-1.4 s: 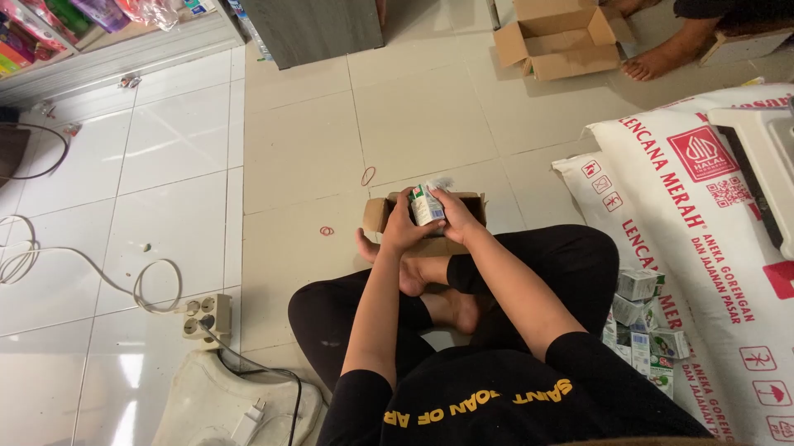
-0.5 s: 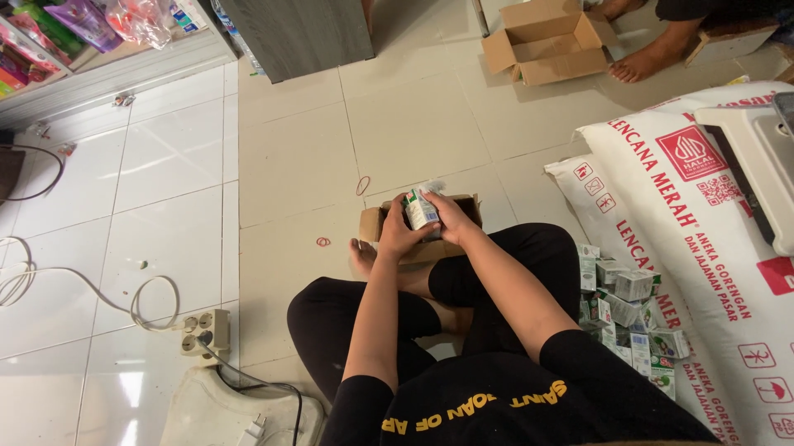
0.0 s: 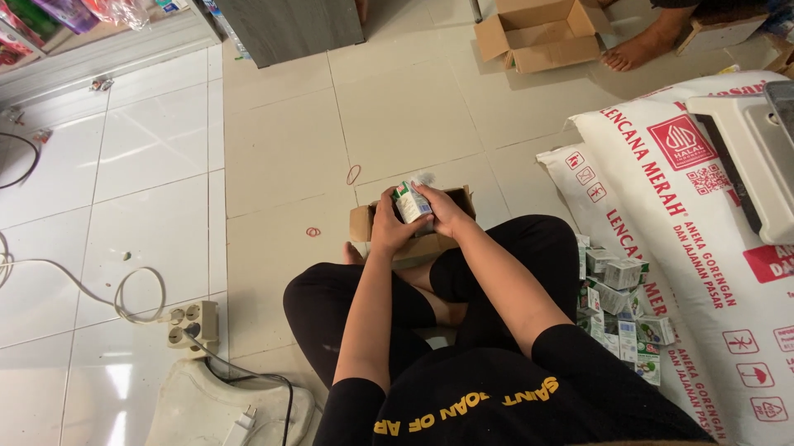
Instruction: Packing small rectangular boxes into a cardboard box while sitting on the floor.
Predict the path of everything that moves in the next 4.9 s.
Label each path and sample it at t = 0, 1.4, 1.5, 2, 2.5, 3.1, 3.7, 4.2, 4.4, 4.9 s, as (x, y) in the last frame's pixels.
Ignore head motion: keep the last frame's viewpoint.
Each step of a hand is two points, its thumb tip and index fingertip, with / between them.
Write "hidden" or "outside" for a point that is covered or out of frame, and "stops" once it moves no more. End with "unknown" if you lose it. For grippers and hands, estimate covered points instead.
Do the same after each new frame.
white wiping cloth: (423, 183) (420, 190) (421, 191) (422, 191) (424, 188) (424, 186) (422, 221) (423, 213) stops
left hand: (432, 217)/(396, 187) (427, 224)/(394, 191) (428, 226)/(395, 192) (429, 232)/(399, 192) (432, 232)/(400, 191) (431, 237)/(406, 192) (392, 207)/(391, 195) (426, 227)/(387, 195) stops

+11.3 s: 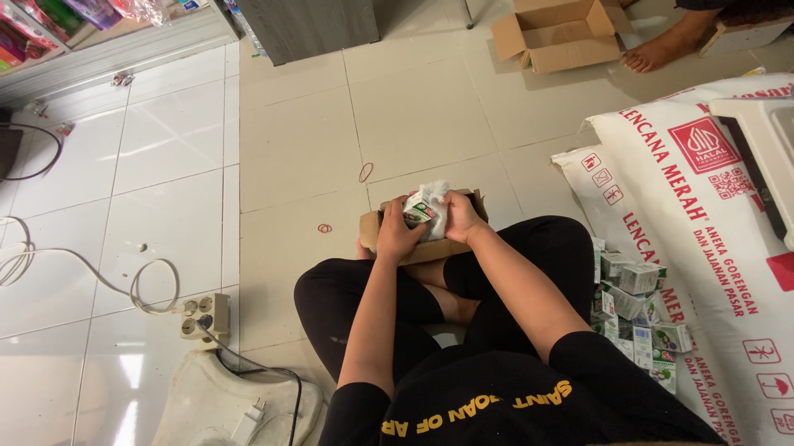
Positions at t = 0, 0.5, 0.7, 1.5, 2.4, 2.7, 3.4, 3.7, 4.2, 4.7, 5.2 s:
right hand: (430, 200)/(416, 190) (431, 196)/(419, 197) (427, 198)/(417, 200) (422, 185)/(413, 199) (417, 192)/(412, 196) (420, 192)/(414, 199) (421, 191)/(413, 199) (429, 196)/(417, 200) (423, 199)/(414, 201) (416, 196)/(412, 197) (425, 193)/(416, 199)

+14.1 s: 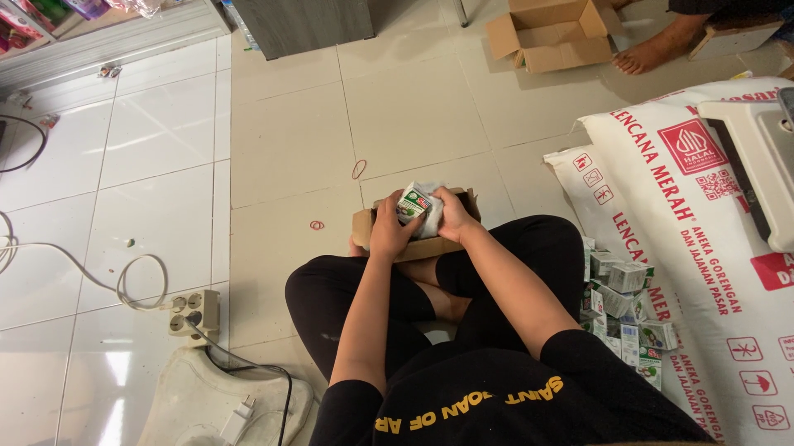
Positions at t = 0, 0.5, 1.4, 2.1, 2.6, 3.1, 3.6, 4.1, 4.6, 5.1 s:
right hand: (425, 192)/(414, 196) (417, 183)/(407, 196) (425, 183)/(409, 191) (415, 193)/(417, 184) (411, 204)/(413, 188) (420, 200)/(416, 183) (424, 203)/(419, 186) (423, 205)/(419, 187) (419, 199)/(417, 185) (416, 197)/(414, 185)

